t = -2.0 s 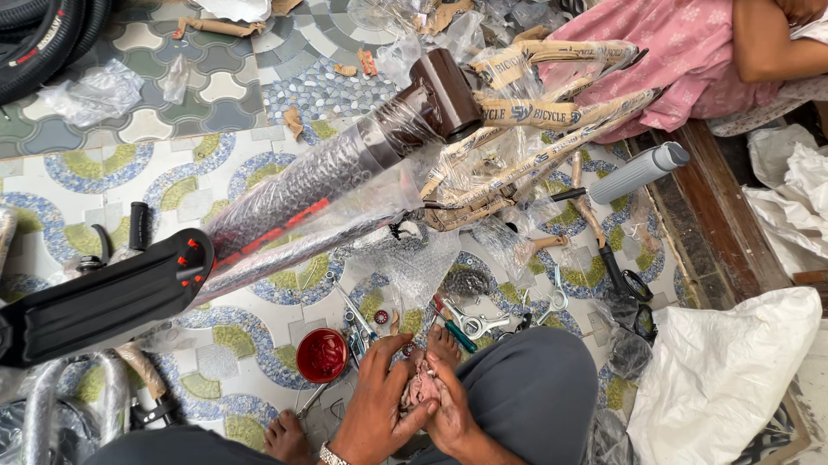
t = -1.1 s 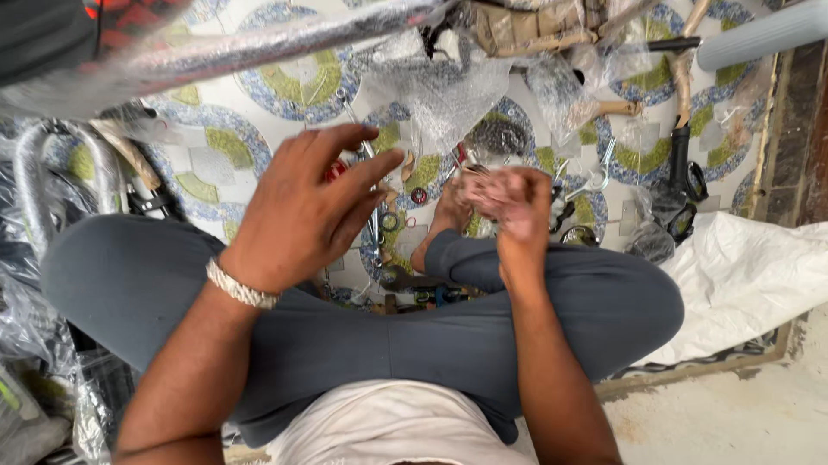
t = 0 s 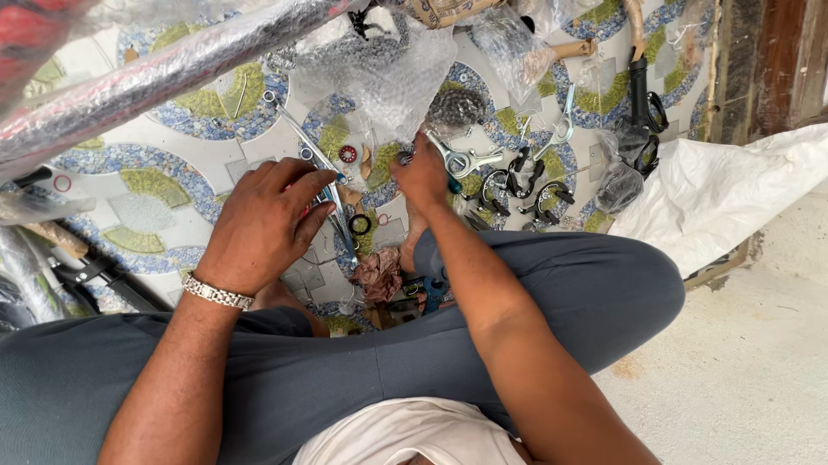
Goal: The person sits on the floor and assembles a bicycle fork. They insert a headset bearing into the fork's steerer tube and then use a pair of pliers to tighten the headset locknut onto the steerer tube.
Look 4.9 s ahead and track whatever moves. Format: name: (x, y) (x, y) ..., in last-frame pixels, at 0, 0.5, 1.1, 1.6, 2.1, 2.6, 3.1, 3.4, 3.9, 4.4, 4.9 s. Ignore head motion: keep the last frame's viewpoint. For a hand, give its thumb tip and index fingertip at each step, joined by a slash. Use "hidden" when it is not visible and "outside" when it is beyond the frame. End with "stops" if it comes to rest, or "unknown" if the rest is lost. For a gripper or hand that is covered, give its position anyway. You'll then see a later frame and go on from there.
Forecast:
black bearing cup with red grease: (404, 158) hidden hidden (384, 212) (451, 288) (343, 302) outside outside hidden hidden hidden
silver two-armed ring bracket: (458, 164) (458, 164) (463, 173) (377, 179) (359, 188) (295, 263) (286, 264) (322, 226) (349, 174) hidden hidden
left hand: (330, 212)/(330, 176) (337, 209)/(339, 176) (337, 201)/(339, 172) (391, 197)/(391, 162) (333, 193)/(337, 178) (247, 213)/(235, 169) (232, 185)/(210, 105) (279, 203)/(298, 124) (303, 217)/(283, 182) unknown
right hand: (392, 164)/(414, 137) (454, 183)/(477, 152) (456, 181)/(476, 170) (413, 189)/(421, 160) (474, 159)/(452, 145) (445, 110)/(401, 122) (361, 198)/(339, 180) (416, 169)/(392, 142) (508, 171)/(443, 106) (758, 5)/outside outside

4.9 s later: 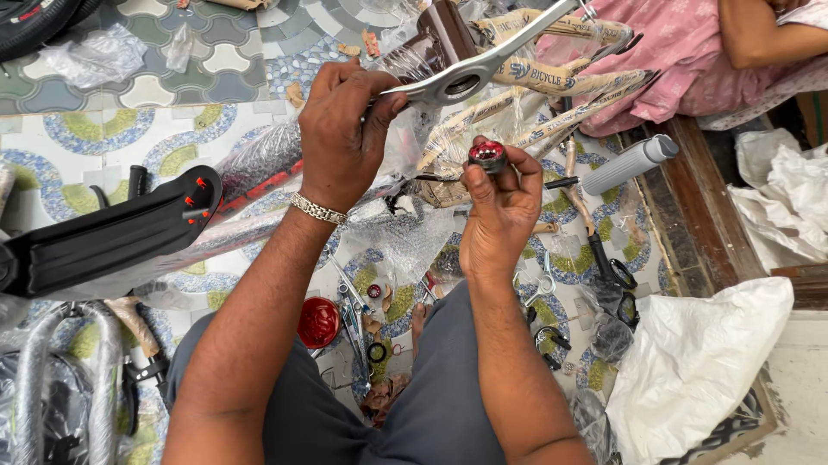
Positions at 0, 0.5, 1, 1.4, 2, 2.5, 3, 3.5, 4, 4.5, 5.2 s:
black bearing cup with red grease: (486, 156) (453, 87) (453, 80) (449, 82) (454, 78) (451, 79) (458, 80) (454, 80) (457, 81) (456, 81) (450, 80)
silver two-armed ring bracket: (461, 84) (445, 69) (445, 62) (442, 64) (447, 61) (448, 62) (454, 62) (452, 63) (453, 63) (452, 61) (445, 65)
left hand: (403, 93)/(391, 84) (396, 98)/(381, 84) (393, 99)/(381, 85) stops
right hand: (474, 171)/(508, 151) (434, 105)/(474, 81) (431, 92)/(473, 74) (435, 101)/(461, 67) (434, 90)/(467, 75) (433, 94)/(465, 71) (440, 90)/(468, 84) (436, 95)/(467, 74) (446, 88)/(474, 79) (445, 88)/(470, 80) (430, 99)/(470, 69)

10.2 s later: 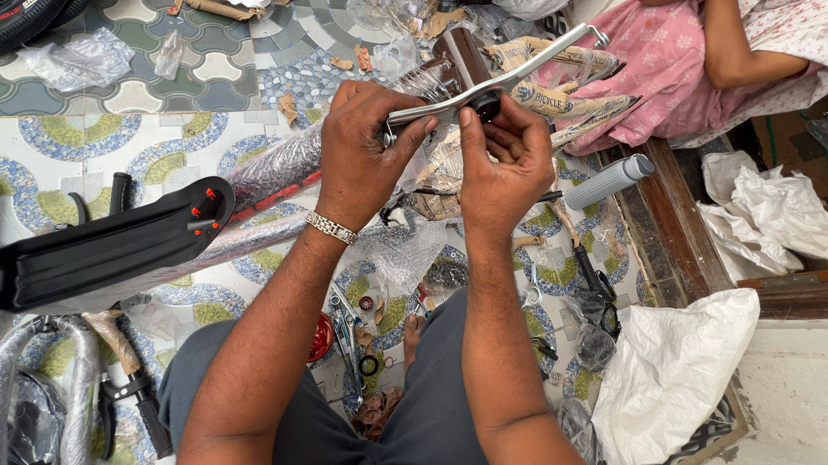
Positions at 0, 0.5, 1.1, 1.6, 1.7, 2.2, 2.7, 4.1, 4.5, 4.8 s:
left hand: (435, 124)/(418, 112) (434, 126)/(417, 112) (432, 126)/(414, 114) (434, 127)/(419, 115) (435, 126)/(419, 116) (433, 129)/(420, 114) (443, 136)/(439, 110) (441, 132)/(429, 110) stops
right hand: (469, 115)/(496, 102) (468, 119)/(497, 99) (461, 124)/(490, 99) (465, 120)/(496, 97) (465, 121)/(496, 98) (461, 124)/(489, 99) (458, 128)/(482, 102) (465, 115)/(491, 106) stops

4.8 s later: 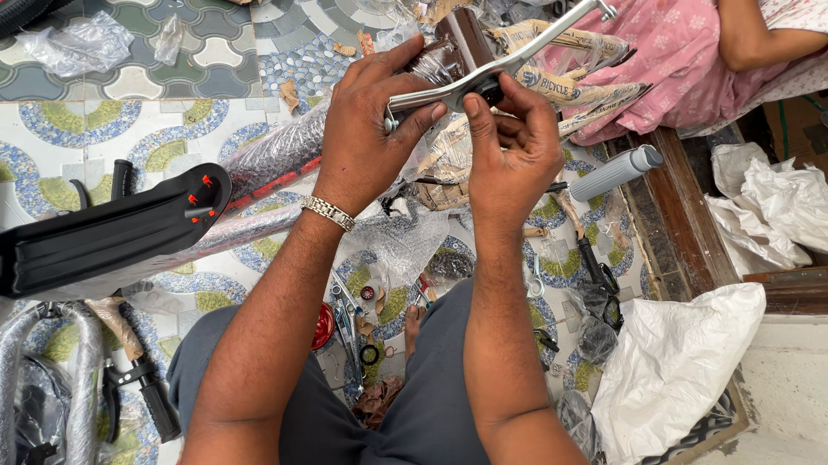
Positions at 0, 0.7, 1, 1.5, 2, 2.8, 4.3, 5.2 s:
silver two-armed ring bracket: (481, 78) (481, 77) (474, 73) (466, 72) (462, 70) (477, 80) stops
left hand: (443, 117)/(431, 93) (444, 115)/(431, 93) (437, 110)/(423, 84) (426, 106)/(415, 85) (428, 102)/(416, 86) (433, 115)/(424, 93) stops
right hand: (470, 102)/(497, 84) (474, 98)/(501, 79) (465, 99)/(493, 78) (460, 93)/(490, 81) (478, 81)/(488, 89) (464, 111)/(498, 98) (451, 112)/(498, 93) (454, 112)/(490, 95)

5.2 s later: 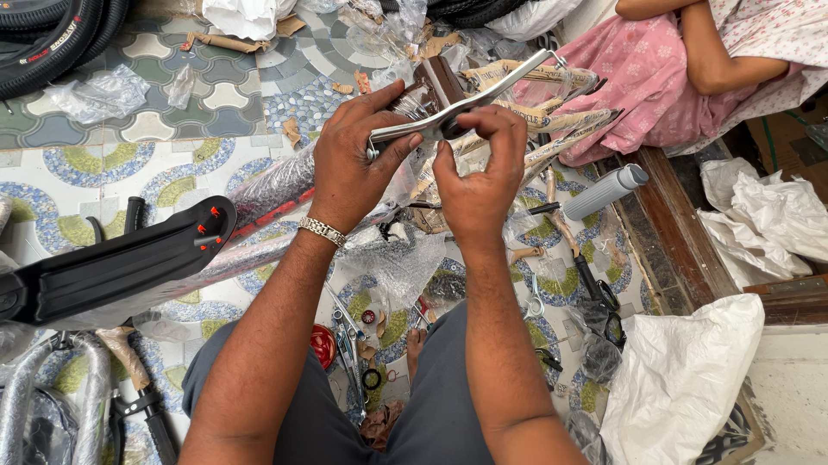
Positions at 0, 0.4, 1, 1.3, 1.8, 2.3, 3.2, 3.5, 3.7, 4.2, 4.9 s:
left hand: (422, 145)/(411, 125) (423, 146)/(411, 130) (422, 147)/(412, 129) (422, 147)/(411, 129) (422, 149)/(412, 130) (402, 148)/(388, 147) (409, 165)/(386, 161) (408, 165)/(383, 161) (408, 163)/(381, 159) (415, 161)/(382, 160) (420, 152)/(385, 152)
right hand: (439, 141)/(469, 126) (439, 144)/(482, 123) (441, 141)/(479, 125) (441, 145)/(476, 122) (452, 129)/(475, 127) (444, 141)/(481, 122) (453, 129)/(484, 118) (458, 127)/(488, 119) (447, 138)/(481, 123) (445, 135)/(487, 120) (440, 136)/(479, 120)

